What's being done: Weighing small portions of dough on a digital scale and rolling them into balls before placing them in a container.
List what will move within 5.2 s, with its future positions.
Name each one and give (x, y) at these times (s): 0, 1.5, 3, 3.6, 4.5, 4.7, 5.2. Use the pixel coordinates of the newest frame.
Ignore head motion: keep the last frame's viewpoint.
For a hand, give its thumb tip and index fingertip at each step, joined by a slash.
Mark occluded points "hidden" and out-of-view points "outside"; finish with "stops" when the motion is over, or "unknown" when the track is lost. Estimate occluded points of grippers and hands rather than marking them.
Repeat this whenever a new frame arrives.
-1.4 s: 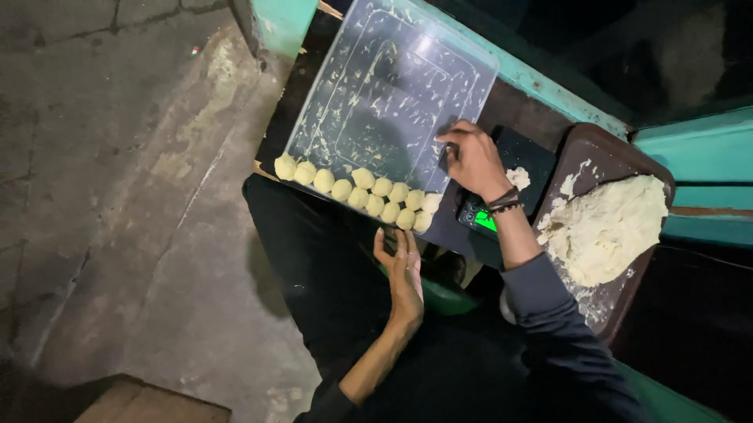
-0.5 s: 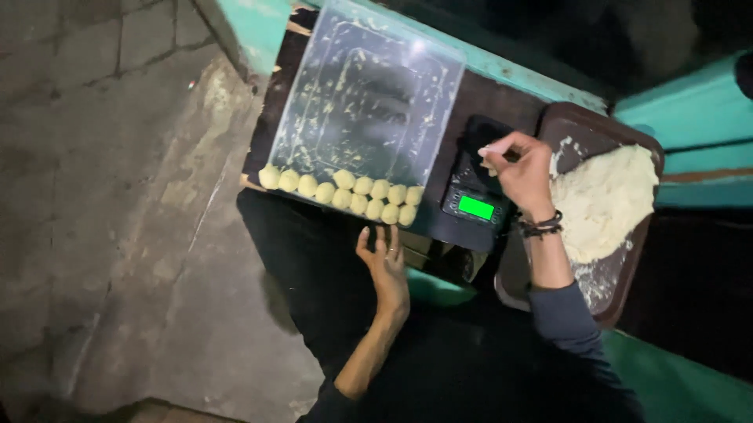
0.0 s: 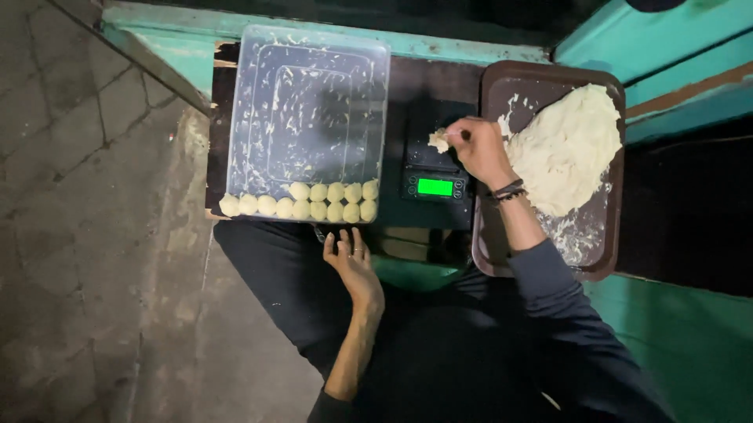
left hand: (336, 241)/(330, 234) (349, 241)/(331, 238) (247, 233)/(230, 226) (242, 231)/(230, 221) (254, 227)/(232, 221) (260, 229)/(240, 222) (249, 232)/(237, 230)
right hand: (451, 137)/(447, 138) (439, 139)/(425, 133) (295, 115)/(268, 96) (291, 125)/(266, 113) (301, 140)/(272, 137) (293, 132)/(275, 122) (440, 122)/(440, 119)

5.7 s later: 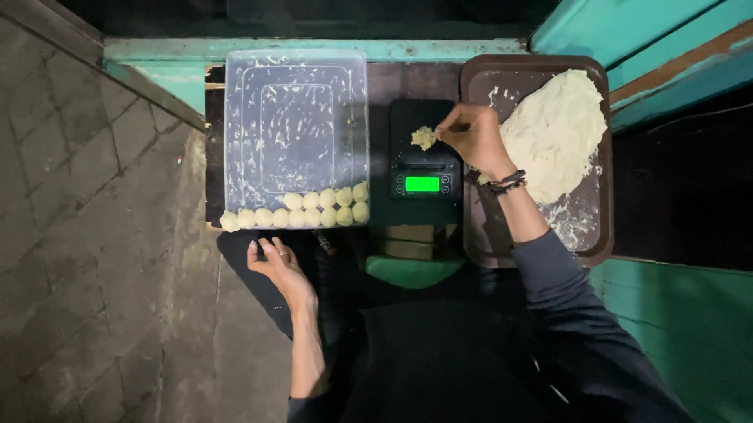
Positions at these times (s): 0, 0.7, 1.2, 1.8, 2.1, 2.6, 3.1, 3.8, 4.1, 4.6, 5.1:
left hand: (263, 247)/(252, 247) (266, 250)/(255, 248) (295, 248)/(278, 246) (333, 239)/(329, 240) (344, 234)/(338, 235) (336, 240)/(333, 231) (340, 240)/(336, 229) (338, 235)/(335, 225) (337, 237)/(338, 229) (326, 238)/(330, 227) (324, 236)/(330, 228)
right hand: (441, 133)/(440, 126) (440, 138)/(427, 129) (366, 149)/(358, 147) (360, 160)/(364, 156) (374, 170)/(376, 165) (365, 183)/(371, 172) (363, 82)/(366, 83) (304, 70)/(287, 67) (271, 63)/(251, 58) (282, 61)/(274, 66) (282, 62)/(270, 64)

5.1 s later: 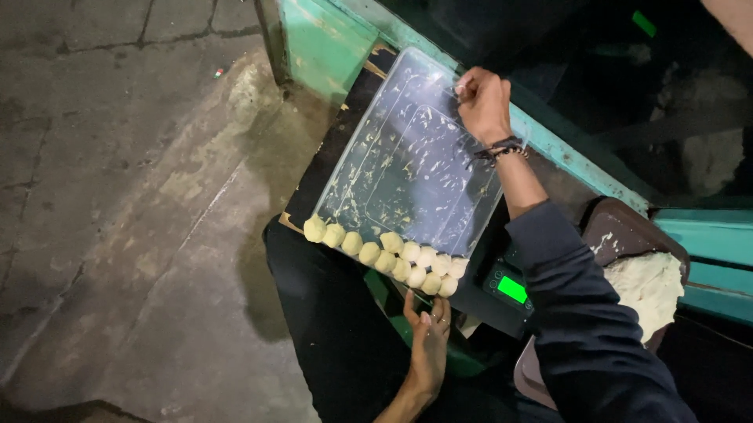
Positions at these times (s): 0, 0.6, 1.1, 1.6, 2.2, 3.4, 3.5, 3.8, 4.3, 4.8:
left hand: (425, 314)/(411, 288) (384, 306)/(357, 271) (381, 303)/(359, 272) (383, 301)/(359, 269) (379, 298)/(360, 270) (466, 322)/(441, 292) (469, 323)/(446, 294) (467, 325)/(448, 297) (458, 322)/(439, 295) (528, 366)/(524, 349)
right hand: (474, 100)/(461, 94) (471, 106)/(459, 96) (462, 83)/(450, 85) (454, 81)/(435, 74) (488, 91)/(477, 88) (581, 257)/(563, 256) (581, 255)/(562, 260) (572, 253)/(560, 259) (595, 272)/(586, 264) (603, 262)/(613, 239)

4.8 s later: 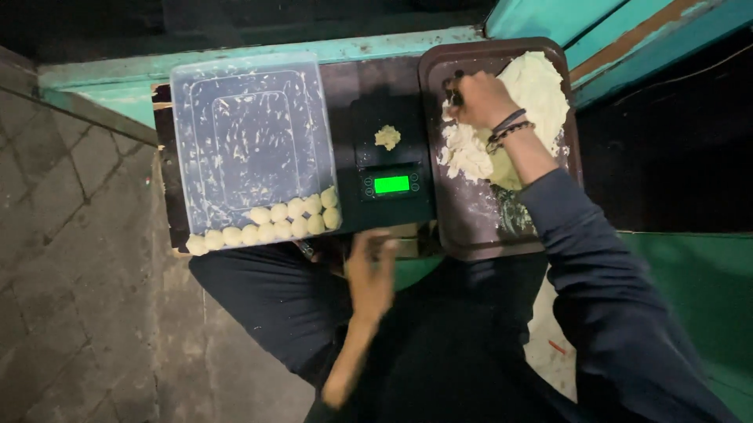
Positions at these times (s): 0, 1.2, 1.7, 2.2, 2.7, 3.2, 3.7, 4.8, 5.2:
small dough scrap: (447, 110) (452, 107) (451, 103) (438, 104) (421, 107) (379, 122) hidden hidden hidden
left hand: (394, 246)/(389, 234) (448, 227)/(438, 219) (448, 229)/(435, 219) stops
right hand: (454, 113)/(450, 87) (450, 107)/(456, 104) (448, 112)/(445, 89) (451, 111)/(448, 112) (434, 97)/(420, 96) (388, 115)/(384, 106) (396, 126)/(385, 131) (473, 129)/(462, 120) (456, 117)/(441, 91)

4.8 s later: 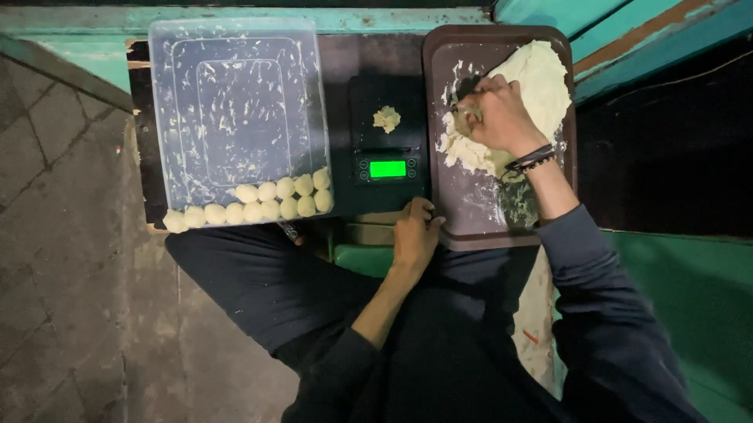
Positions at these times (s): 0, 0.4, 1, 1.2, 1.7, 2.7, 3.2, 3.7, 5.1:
right hand: (474, 119)/(464, 109) (456, 105)/(442, 77) (456, 112)/(445, 103) (454, 114)/(445, 107) (468, 93)/(462, 90) (463, 105)/(452, 107) (460, 93)/(462, 88) (400, 110)/(399, 107) (480, 85)/(465, 66)

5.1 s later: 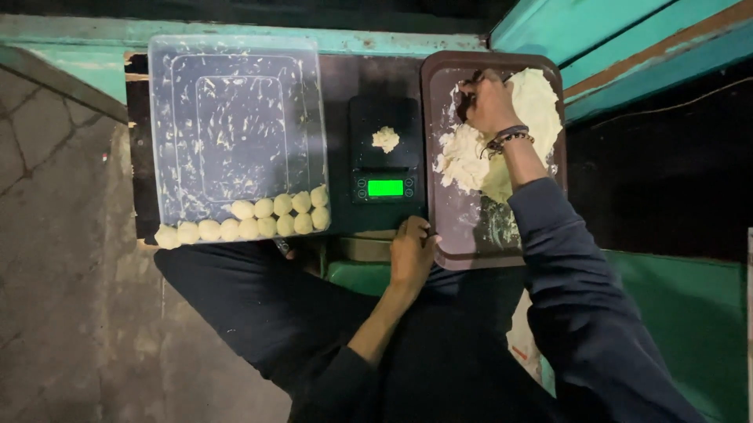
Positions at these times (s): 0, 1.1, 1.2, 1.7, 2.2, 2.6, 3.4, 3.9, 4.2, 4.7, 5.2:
right hand: (478, 109)/(463, 90) (466, 109)/(469, 114) (465, 119)/(469, 121) (456, 185)/(446, 175) (436, 173)/(437, 172) (447, 175)/(441, 175) (561, 195)/(555, 191) (552, 187)/(548, 169) (547, 186)/(547, 175) (552, 172)/(555, 177) (523, 176)/(535, 184)

